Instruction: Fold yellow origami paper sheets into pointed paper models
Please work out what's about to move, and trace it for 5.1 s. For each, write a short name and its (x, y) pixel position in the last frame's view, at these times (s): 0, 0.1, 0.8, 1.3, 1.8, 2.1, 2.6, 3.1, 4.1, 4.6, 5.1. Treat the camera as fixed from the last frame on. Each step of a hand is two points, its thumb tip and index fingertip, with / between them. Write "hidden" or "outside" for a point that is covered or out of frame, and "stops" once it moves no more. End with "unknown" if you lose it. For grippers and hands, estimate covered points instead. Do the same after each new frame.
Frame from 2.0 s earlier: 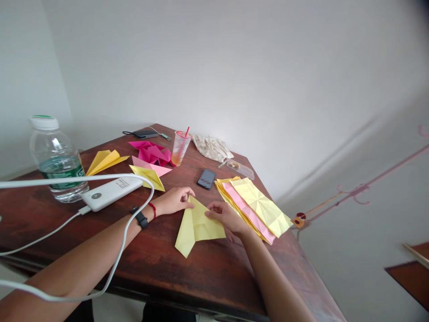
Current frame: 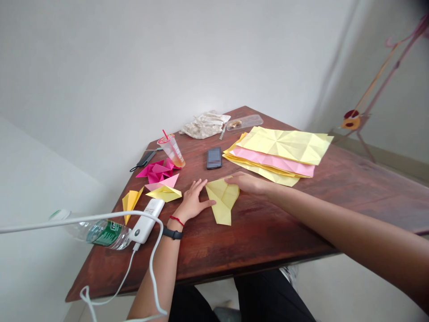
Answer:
pale yellow folded paper airplane: (223, 197) (222, 194) (223, 191) (233, 216) (233, 217) (230, 218) (236, 235) (246, 236) (238, 224) stops
left hand: (215, 202)/(207, 181) (215, 199)/(207, 179) (223, 212)/(223, 195) (240, 245)/(233, 227) (241, 243)/(235, 222) (236, 237)/(232, 220) (210, 215)/(218, 210) (221, 228)/(223, 219) (222, 241)/(228, 236) (217, 245)/(225, 236) (215, 245)/(227, 241)
right hand: (223, 183)/(217, 188) (224, 181)/(218, 185) (227, 181)/(223, 185) (244, 208)/(235, 197) (244, 212)/(239, 213) (244, 220)/(230, 210) (247, 218)/(236, 215) (249, 216)/(238, 212) (241, 231)/(232, 230) (240, 228)/(230, 226) (236, 232)/(226, 219)

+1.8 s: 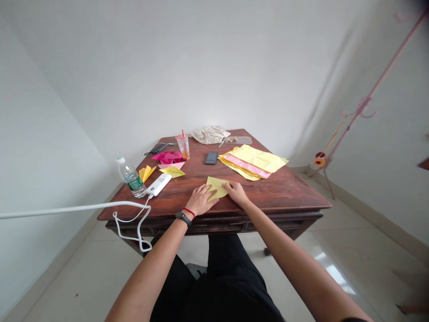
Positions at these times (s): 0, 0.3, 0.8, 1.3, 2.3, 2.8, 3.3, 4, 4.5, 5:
pale yellow folded paper airplane: (217, 188) (215, 188) (216, 197) (222, 199) (218, 191) (218, 192) (218, 191) (219, 191) (219, 192) (214, 193)
left hand: (218, 201)/(217, 193) (216, 198)/(215, 191) (204, 183)/(209, 183) (208, 193)/(211, 189) (207, 198)/(211, 197) (204, 200)/(210, 196) (203, 200)/(210, 199) (216, 211)/(214, 202) (225, 218)/(217, 200) (225, 220)/(219, 202)
right hand: (223, 185)/(221, 188) (222, 189)/(216, 184) (224, 187)/(219, 187) (226, 187)/(220, 186) (219, 195)/(214, 195) (219, 194)/(214, 194) (216, 196)/(212, 190) (218, 196)/(214, 195) (216, 197)/(212, 193) (215, 195)/(210, 193)

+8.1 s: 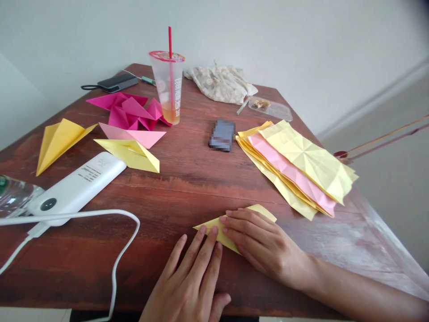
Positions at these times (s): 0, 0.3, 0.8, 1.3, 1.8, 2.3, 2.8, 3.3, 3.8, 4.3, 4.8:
pale yellow folded paper airplane: (230, 229) (230, 229) (228, 228) (227, 229) (234, 235) (248, 237) (246, 228) (238, 238) (245, 237) (255, 239) (244, 232)
left hand: (226, 291)/(221, 248) (232, 292)/(221, 247) (233, 288)/(220, 246) (229, 288)/(220, 246) (242, 290)/(227, 236) (249, 293)/(227, 237) (235, 279)/(226, 238) (237, 289)/(228, 240) (244, 279)/(233, 239) (254, 275)/(248, 232) (267, 252)/(268, 218)
right hand: (240, 244)/(224, 234) (241, 241)/(224, 233) (237, 242)/(223, 233) (237, 239)/(224, 234) (239, 242)/(225, 236) (267, 233)/(252, 223) (232, 273)/(208, 236) (245, 249)/(239, 214) (259, 266)/(253, 233) (263, 278)/(255, 246) (262, 278)/(258, 243)

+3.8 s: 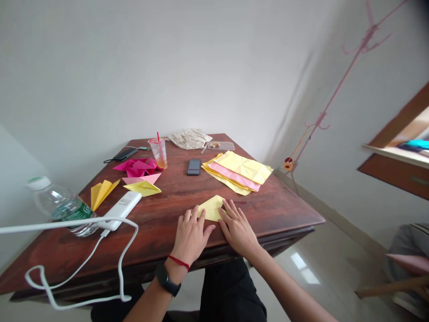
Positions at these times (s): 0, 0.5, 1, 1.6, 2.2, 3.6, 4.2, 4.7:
left hand: (212, 225)/(206, 212) (218, 224)/(214, 210) (222, 212)/(223, 200) (226, 212)/(222, 201) (226, 212)/(224, 202) (215, 231)/(208, 210) (200, 233)/(197, 214) (182, 221)/(188, 215)
right hand: (221, 221)/(217, 210) (223, 225)/(218, 213) (223, 225)/(219, 211) (222, 226)/(219, 211) (221, 227)/(218, 211) (221, 227)/(218, 214) (207, 231)/(202, 216) (205, 230)/(202, 214)

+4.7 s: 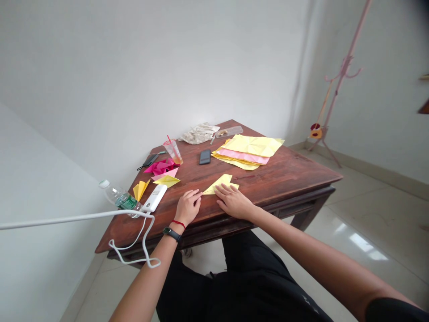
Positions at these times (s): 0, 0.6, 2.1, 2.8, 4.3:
pale yellow folded paper airplane: (220, 186) (221, 185) (224, 184) (226, 188) (216, 170)
left hand: (199, 199)/(203, 194) (207, 198)/(210, 195) (206, 201)/(208, 194) (207, 196)/(210, 194) (212, 177)/(213, 172)
right hand: (218, 202)/(214, 191) (217, 201)/(214, 191) (211, 197)/(207, 191) (227, 172)/(225, 177) (216, 159)/(217, 154)

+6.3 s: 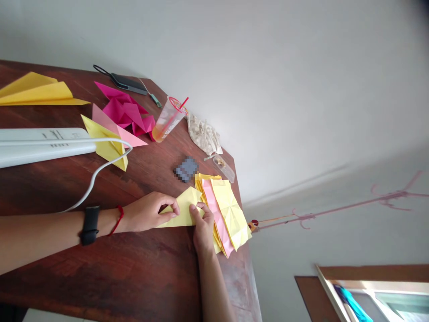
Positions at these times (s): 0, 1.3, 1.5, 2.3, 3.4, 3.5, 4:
pale yellow folded paper airplane: (184, 209) (190, 198) (191, 196) (196, 179) (192, 188) stops
left hand: (178, 215)/(177, 218) (180, 205)/(180, 196) (182, 205)/(182, 193) (180, 188)/(182, 166) (180, 210)/(183, 205) (180, 212)/(183, 205) (182, 211)/(188, 200)
right hand: (192, 207)/(193, 209) (192, 210)/(185, 210) (191, 210)/(184, 211) (194, 188)/(190, 187) (182, 197)/(184, 203) (183, 197)/(183, 204) (188, 197)/(186, 202)

